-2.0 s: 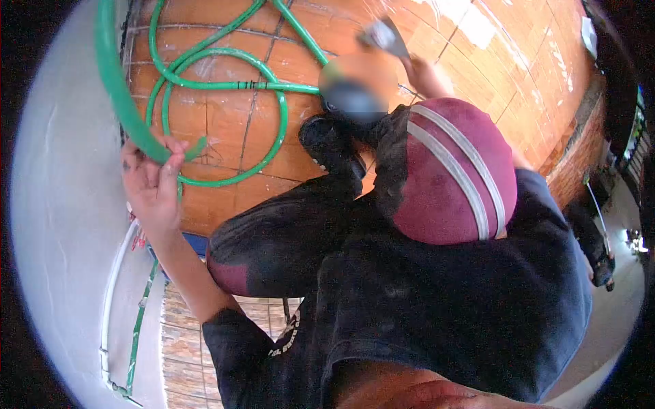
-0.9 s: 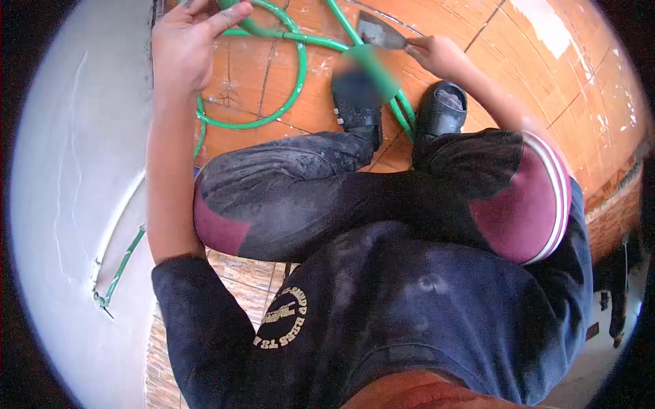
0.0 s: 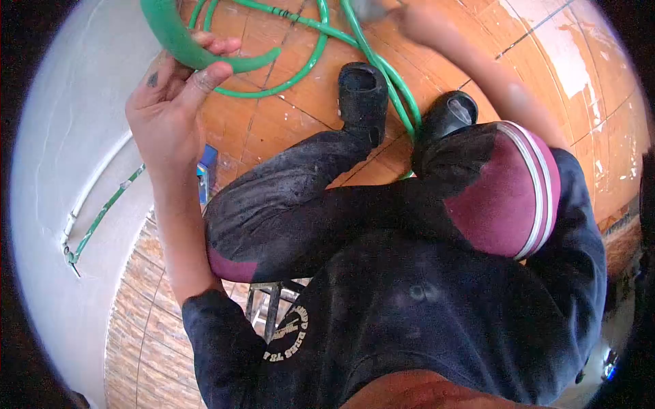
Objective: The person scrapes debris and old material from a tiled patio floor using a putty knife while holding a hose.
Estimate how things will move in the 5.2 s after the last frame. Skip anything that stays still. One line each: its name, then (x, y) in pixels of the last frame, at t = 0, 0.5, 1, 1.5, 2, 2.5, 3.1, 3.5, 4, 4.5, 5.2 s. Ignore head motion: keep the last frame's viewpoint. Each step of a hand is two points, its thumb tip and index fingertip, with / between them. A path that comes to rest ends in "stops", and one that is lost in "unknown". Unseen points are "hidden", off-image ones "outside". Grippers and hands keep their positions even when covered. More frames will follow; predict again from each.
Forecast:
green garden hose: (169, 31) outside outside hidden hidden hidden hidden hidden hidden hidden hidden
metal putty knife with wooden handle: (375, 9) (450, 42) (520, 62) (539, 88) (602, 114) (535, 157) (536, 215) (532, 205) (519, 252) (524, 268) (511, 226)
left hand: (221, 70)/(208, 38) (229, 46)/(213, 11) (253, 6)/outside outside outside (619, 106)/(621, 92) unknown
right hand: (389, 31)/(392, 30) (467, 59)/(467, 61) (524, 77)/(524, 80) (539, 106)/(528, 117) (593, 120)/(581, 123) (525, 171)/(506, 177) (530, 217)/(513, 214) (528, 214)/(511, 212) (513, 252)/(503, 248) (518, 275)/(503, 272) (506, 231)/(496, 222)

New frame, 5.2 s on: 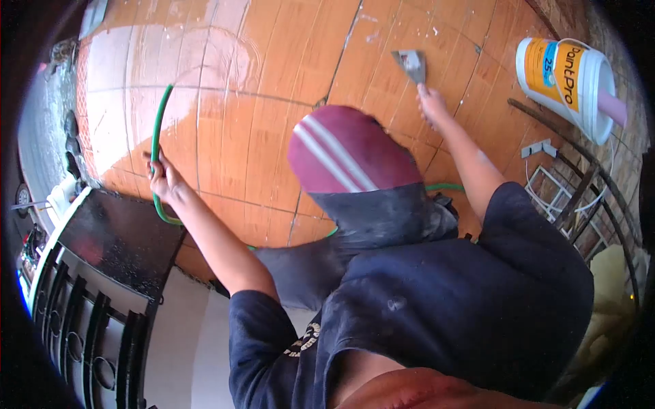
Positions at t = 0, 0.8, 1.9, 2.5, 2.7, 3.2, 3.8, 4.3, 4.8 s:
green garden hose: (158, 199) (113, 158) (150, 61) (111, 90) (110, 81) (108, 87) (105, 85) (104, 89) (86, 125)
metal putty knife with wooden handle: (413, 67) (394, 27) outside outside outside outside outside outside (177, 23)
left hand: (150, 164)/(149, 174) (129, 122)/(124, 125) (184, 29)/(175, 35) (135, 46)/(128, 54) (133, 37)/(127, 44) (134, 37)/(128, 45) (128, 37)/(123, 45) (127, 42)/(121, 49) (97, 86)/(93, 90)
right hand: (419, 82)/(419, 96) (400, 38)/(406, 47) outside outside outside outside outside outside (186, 25)/(198, 25)

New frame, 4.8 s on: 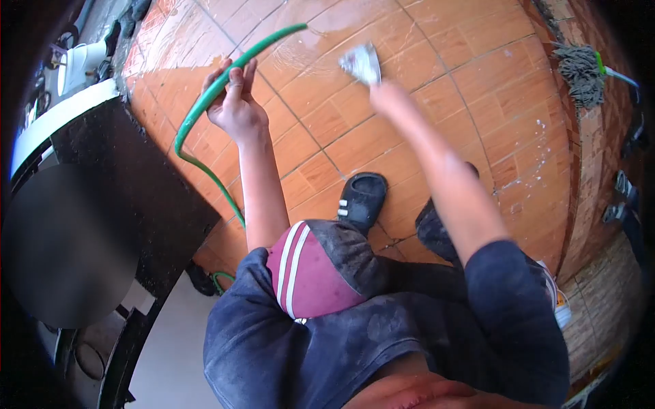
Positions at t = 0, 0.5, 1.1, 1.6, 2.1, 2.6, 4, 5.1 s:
green garden hose: (187, 125) (222, 132) (371, 86) (429, 95) (472, 141) (472, 134) (467, 91) (402, 2)
metal putty knife with wooden handle: (364, 65) (448, 112) (552, 136) (543, 142) (517, 165) (507, 163) (514, 233) (509, 235)
left hand: (236, 73)/(226, 72) (263, 94)/(257, 91) (428, 88)/(432, 85) (500, 116)/(499, 106) (591, 224)/(591, 216) (588, 222)/(589, 216) (544, 148)/(544, 142) (475, 6)/outside
right hand: (373, 86)/(379, 93) (463, 128)/(470, 144) (547, 153)/(541, 162) (540, 157)/(536, 166) (507, 180)/(506, 180) (499, 183)/(500, 181) (502, 244)/(500, 248) (500, 247)/(495, 252)

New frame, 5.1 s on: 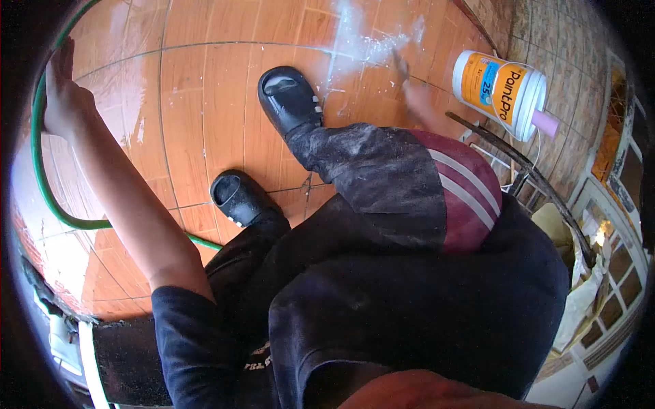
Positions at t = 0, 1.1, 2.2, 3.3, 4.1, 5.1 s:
green garden hose: (39, 164) (39, 210) (123, 310) (123, 316) (123, 316) (113, 309)
metal putty knife with wooden handle: (400, 64) (408, 76) (422, 1) outside outside outside
right hand: (404, 83)/(405, 90) (410, 89)/(405, 98) (428, 8)/(431, 23) outside outside outside

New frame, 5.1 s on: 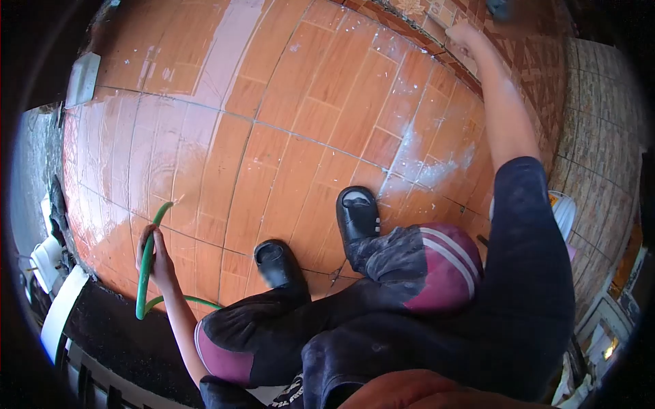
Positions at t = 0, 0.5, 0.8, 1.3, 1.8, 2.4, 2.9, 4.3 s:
green garden hose: (142, 291) (141, 285) (141, 286) (141, 282) (145, 279) (132, 197) (125, 189) (120, 200)
metal putty knife with wooden handle: (439, 22) (442, 22) (436, 19) (431, 26) (390, 57) (374, 104) (372, 112) (371, 112)
left hand: (154, 231)/(152, 227) (156, 226)/(153, 221) (157, 229)/(154, 224) (159, 226)/(157, 221) (164, 224)/(161, 217) (151, 118)/(150, 110) (142, 105)/(141, 97) (138, 117)/(137, 110)
right hand: (445, 38)/(453, 46) (452, 36)/(455, 43) (450, 30)/(453, 27) (436, 39)/(443, 41) (398, 75)/(406, 81) (382, 126)/(389, 126) (381, 136)/(386, 135) (378, 136)/(384, 136)

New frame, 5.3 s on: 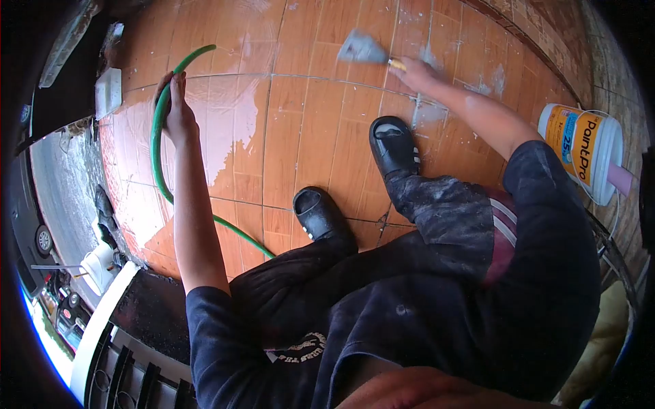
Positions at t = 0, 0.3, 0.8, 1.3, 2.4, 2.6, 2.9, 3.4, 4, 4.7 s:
green garden hose: (157, 158) (161, 150) (225, 257) (216, 356) outside outside outside outside outside outside
metal putty knife with wooden handle: (368, 50) (341, 70) hidden hidden hidden hidden (362, 93) stops
left hand: (175, 78)/(173, 73) (181, 73)/(180, 67) (259, 164)/(237, 144) (278, 359)/(216, 332) outside outside outside outside outside outside
right hand: (389, 72)/(398, 69) (366, 76)/(377, 67) (250, 125)/(254, 143) (295, 277)/(292, 285) (526, 281)/(522, 270) (548, 285)/(545, 282) (564, 296)/(561, 289) (573, 337)/(573, 334) (592, 347)/(595, 337) (595, 338)/(597, 330)

